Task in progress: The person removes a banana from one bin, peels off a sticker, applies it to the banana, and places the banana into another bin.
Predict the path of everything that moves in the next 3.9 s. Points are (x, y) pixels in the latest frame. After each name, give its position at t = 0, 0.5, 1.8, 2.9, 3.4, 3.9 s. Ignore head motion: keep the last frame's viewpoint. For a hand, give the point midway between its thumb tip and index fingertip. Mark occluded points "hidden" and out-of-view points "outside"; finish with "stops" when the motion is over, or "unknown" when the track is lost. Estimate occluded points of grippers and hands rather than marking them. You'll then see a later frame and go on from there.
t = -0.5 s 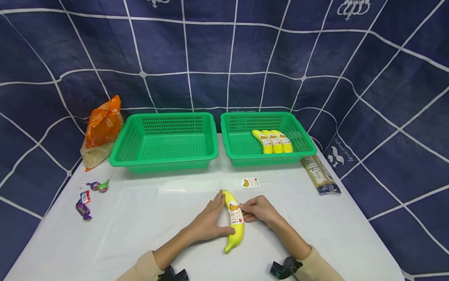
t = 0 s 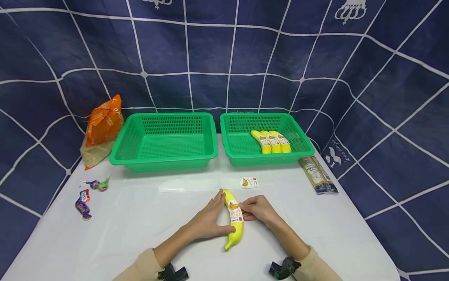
yellow banana with sticker: (236, 219) (236, 220) (236, 221) (236, 223) (238, 223) (252, 211)
left hand: (227, 213) (228, 213) (229, 172) (234, 145) stops
right hand: (236, 209) (234, 208) (232, 211) (231, 216) (233, 217) (247, 203)

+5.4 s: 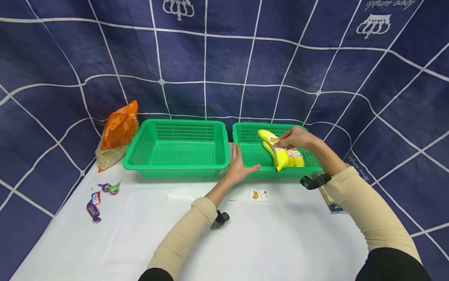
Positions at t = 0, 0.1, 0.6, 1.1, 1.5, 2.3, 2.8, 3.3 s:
yellow banana with sticker: (277, 148) (276, 147) (270, 144) (267, 148) (266, 150) stops
right hand: (275, 145) (274, 143) (268, 140) (265, 146) (265, 149) (266, 152) (265, 152) (266, 147)

